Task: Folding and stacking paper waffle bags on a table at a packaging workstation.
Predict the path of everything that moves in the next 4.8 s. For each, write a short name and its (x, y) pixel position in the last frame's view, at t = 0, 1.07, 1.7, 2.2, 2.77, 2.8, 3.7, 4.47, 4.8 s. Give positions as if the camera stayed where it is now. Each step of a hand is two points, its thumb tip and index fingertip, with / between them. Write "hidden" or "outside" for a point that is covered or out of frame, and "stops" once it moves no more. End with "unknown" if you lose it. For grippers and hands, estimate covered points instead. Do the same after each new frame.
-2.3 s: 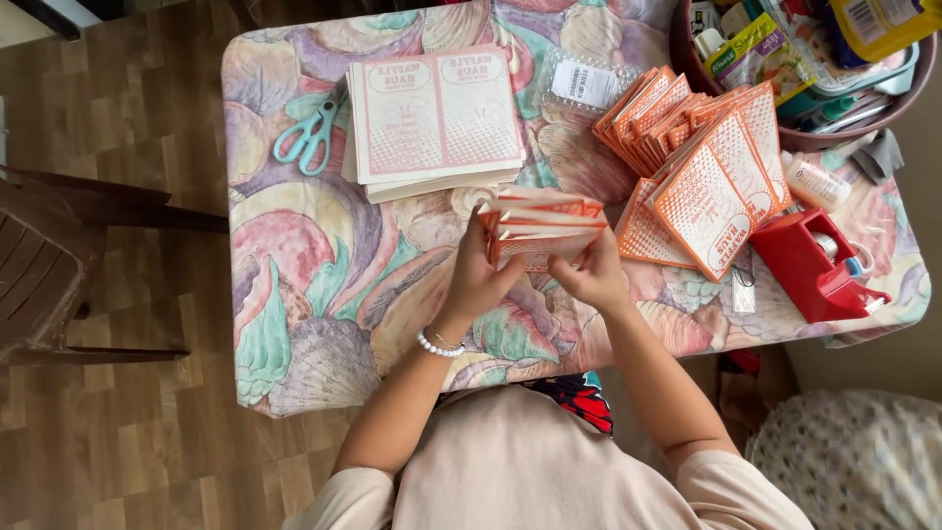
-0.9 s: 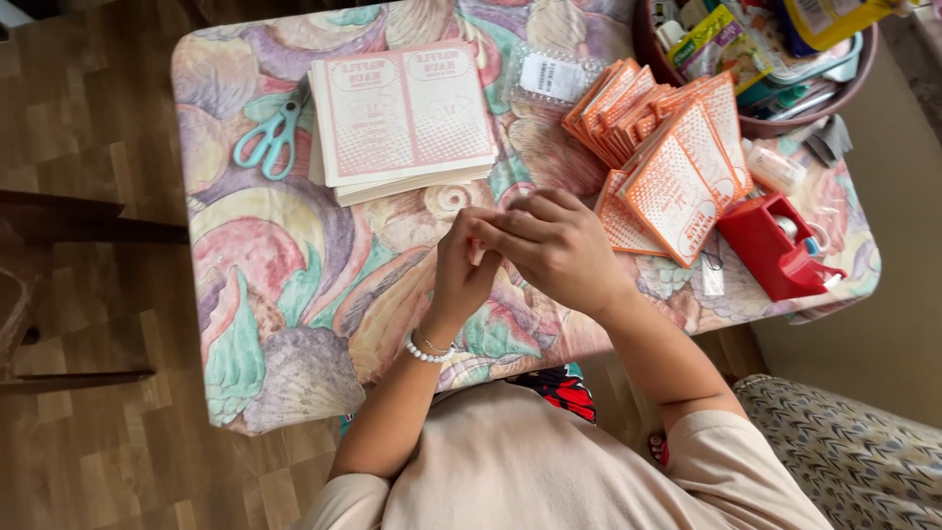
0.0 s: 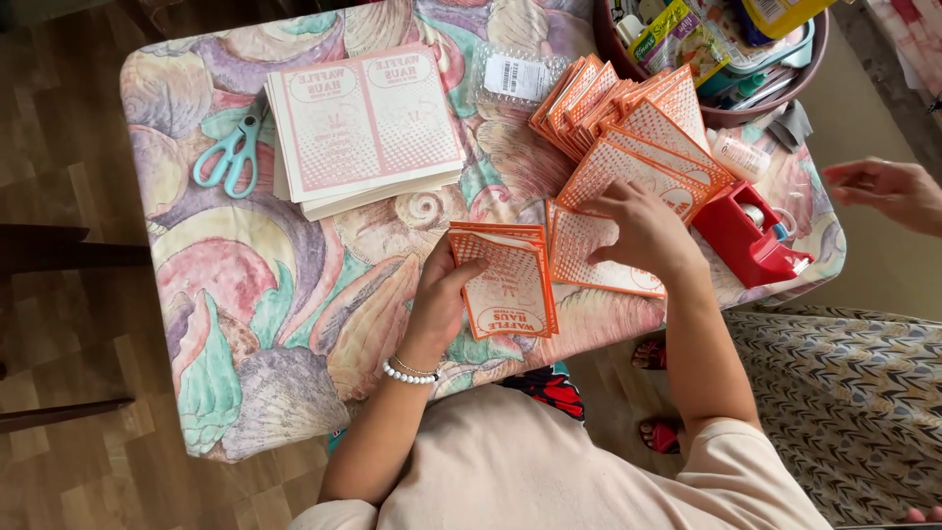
main stack of orange waffle bags: (503, 280) (452, 272) (432, 259) (442, 254) (428, 258) (426, 261) (473, 234) (473, 254) (466, 256)
bunch of orange waffle bags: (643, 169) (664, 127) hidden hidden hidden hidden hidden hidden hidden
left hand: (485, 263)/(481, 232) (431, 267)/(417, 244) (420, 268)/(367, 222) (428, 268)/(408, 245) (415, 268)/(404, 255) (413, 269)/(401, 256) (451, 260)/(419, 234) (442, 279)/(424, 224) (418, 266)/(433, 239)
right hand: (588, 263)/(578, 207) (655, 141)/(689, 122) (449, 294)/(464, 187) (484, 288)/(497, 176) (521, 290)/(514, 196) (546, 281)/(536, 183) (519, 224)/(507, 207) (474, 258)/(482, 249) (483, 272)/(554, 197)

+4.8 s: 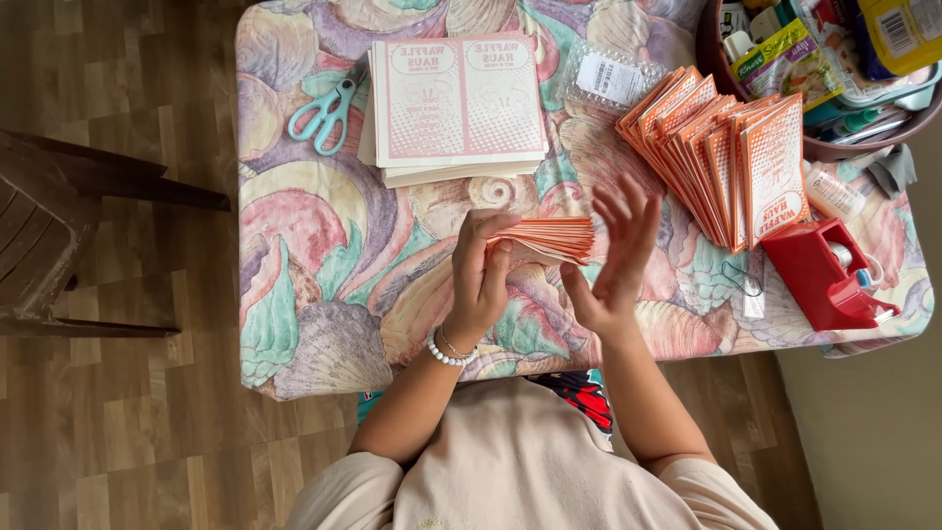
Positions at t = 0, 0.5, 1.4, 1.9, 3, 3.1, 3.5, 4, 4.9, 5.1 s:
main stack of orange waffle bags: (548, 240) (525, 241) (540, 267) (552, 267) (562, 236) (552, 213) (535, 205) (534, 220) (534, 239) (514, 234)
thick bunch of orange waffle bags: (757, 169) (757, 169) (757, 169) (727, 188) (614, 174) hidden hidden hidden hidden hidden
left hand: (499, 242)/(518, 218) (491, 231)/(514, 221) (509, 230)/(513, 220) (518, 219)/(525, 217) (540, 236)/(541, 205) (529, 229)/(527, 193) (521, 251)/(447, 167) (516, 273)/(464, 156) (512, 275)/(497, 219) (514, 264)/(491, 221)
right hand: (565, 258)/(658, 192) (546, 250)/(546, 228) (774, 138)/(831, 102) (717, 169)/(771, 136) (595, 209)/(631, 169) (564, 210)/(587, 175) (536, 272)/(588, 175) (639, 253)/(624, 152) (595, 295)/(618, 158) (504, 324)/(516, 196)

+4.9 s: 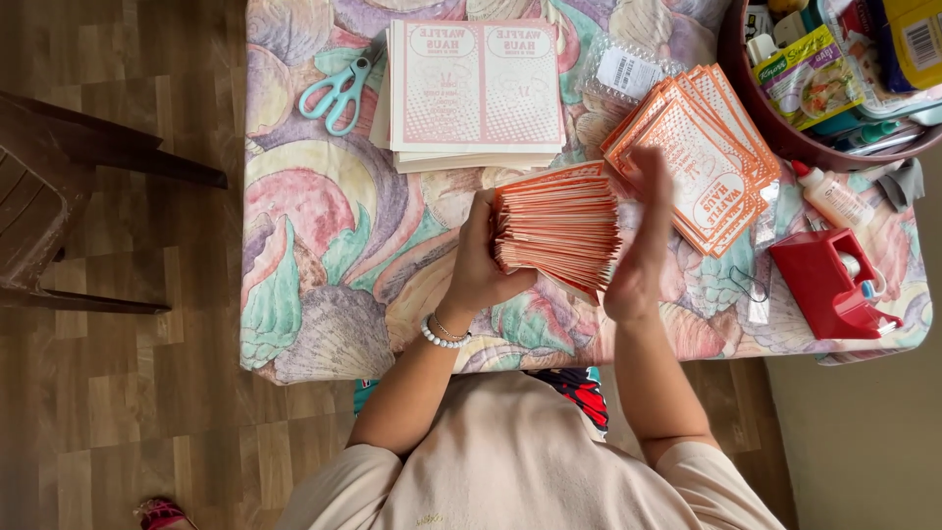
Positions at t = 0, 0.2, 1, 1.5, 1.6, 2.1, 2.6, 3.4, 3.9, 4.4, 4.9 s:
main stack of orange waffle bags: (556, 230) (541, 222) (554, 210) (555, 219) (565, 222) (570, 218) (567, 217) (576, 216) (566, 210) (571, 213) (575, 221)
left hand: (531, 265)/(520, 208) (537, 254)/(515, 208) (548, 285)/(502, 185) (540, 268)/(513, 193) (535, 272)/(518, 197) (557, 249)/(519, 210) (572, 289)/(506, 143) (550, 213)/(557, 167) (542, 202)/(565, 178) (533, 198)/(543, 166) (546, 203)/(562, 179)
right hand: (625, 288)/(655, 150) (527, 314)/(549, 183) (470, 343)/(482, 212) (661, 201)/(589, 122) (678, 206)/(602, 130) (555, 257)/(607, 162) (561, 238)/(602, 192) (563, 251)/(630, 164) (513, 313)/(559, 200) (552, 266)/(588, 139) (553, 260)/(583, 193)

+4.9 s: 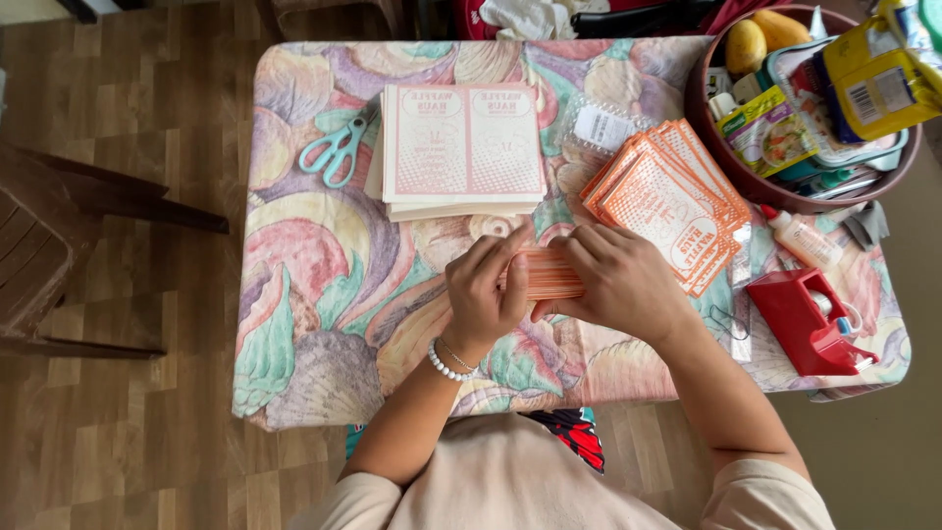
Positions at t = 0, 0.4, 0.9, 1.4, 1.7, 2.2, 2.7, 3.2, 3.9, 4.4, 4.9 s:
main stack of orange waffle bags: (548, 272) (546, 280) (543, 273) (559, 257) (564, 270) (551, 258) (540, 293) (516, 297) (432, 318) (435, 320) (463, 260)
bunch of orange waffle bags: (662, 209) (662, 209) (662, 209) (662, 209) (662, 209) (662, 209) (662, 209) (662, 209) (655, 210) (650, 211) (693, 232)
left hand: (519, 258)/(533, 235) (506, 259)/(529, 260) (532, 298)/(513, 227) (522, 291)/(522, 270) (545, 295)/(534, 258) (526, 298)/(519, 274) (529, 325)/(510, 294) (499, 310)/(479, 276) (421, 328)/(404, 289) (422, 330)/(408, 292) (456, 284)/(432, 237)
right hand: (529, 309)/(555, 246) (528, 315)/(553, 261) (544, 273)/(554, 237) (581, 339)/(663, 204) (555, 287)/(590, 242) (555, 290)/(565, 252) (562, 305)/(559, 272) (533, 319)/(528, 301) (638, 229)/(678, 160) (636, 223)/(672, 157) (636, 242)/(665, 194)

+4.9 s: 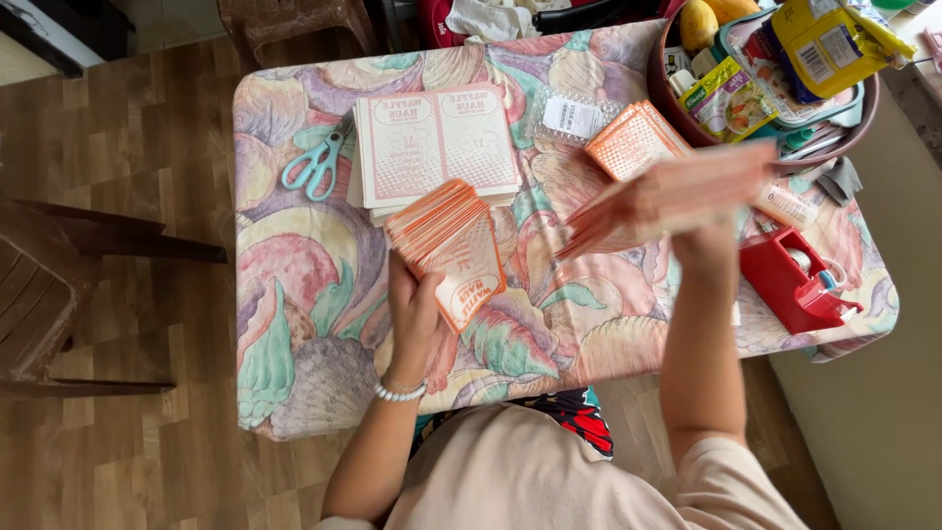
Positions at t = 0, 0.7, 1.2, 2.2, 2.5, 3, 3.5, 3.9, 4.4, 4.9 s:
main stack of orange waffle bags: (447, 250) (489, 249) (501, 248) (502, 252) (498, 259) (487, 251) (496, 280) (498, 287) (483, 281) (424, 292)
bunch of orange waffle bags: (642, 146) (642, 146) (642, 146) (642, 146) (642, 146) (642, 146) (642, 146) (642, 146) (650, 164) (635, 175)
left hand: (442, 274)/(416, 230) (425, 281)/(442, 243) (452, 257)/(449, 222) (516, 310)/(430, 224) (507, 296)/(449, 230) (525, 309)/(455, 237) (506, 297)/(481, 267) (524, 310)/(459, 236) (478, 291)/(458, 280) (410, 280)/(409, 280)
right hand: (612, 215)/(635, 166) (504, 301)/(544, 207) (508, 297)/(549, 203) (505, 303)/(553, 200) (519, 324)/(584, 207) (469, 370)/(453, 287) (517, 338)/(464, 223) (518, 325)/(484, 244) (637, 176)/(674, 136) (623, 184)/(680, 145)

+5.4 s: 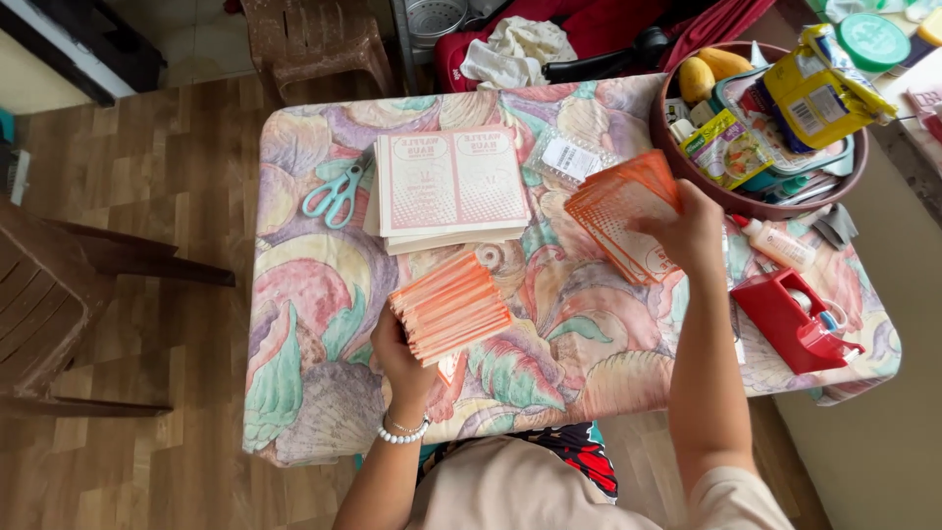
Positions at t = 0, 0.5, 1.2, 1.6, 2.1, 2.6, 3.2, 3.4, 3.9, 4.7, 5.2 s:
main stack of orange waffle bags: (450, 308) (470, 278) (472, 277) (484, 297) (487, 292) (485, 297) (492, 304) (491, 299) (499, 307) stops
left hand: (436, 311)/(424, 308) (464, 285)/(439, 263) (397, 312)/(411, 250) (413, 309)/(412, 247) (418, 282)/(413, 238) (487, 419)/(425, 280) (495, 358)/(448, 282) (501, 358)/(449, 281) (508, 367)/(456, 282) (512, 364)/(455, 277) (499, 354)/(445, 278)
right hand: (630, 229)/(662, 201) (479, 320)/(496, 287) (495, 327)/(510, 237) (489, 285)/(504, 215) (478, 298)/(493, 252) (483, 316)/(500, 284) (572, 329)/(545, 251) (624, 316)/(559, 232) (577, 316)/(584, 221) (521, 349)/(499, 220) (528, 386)/(532, 223)

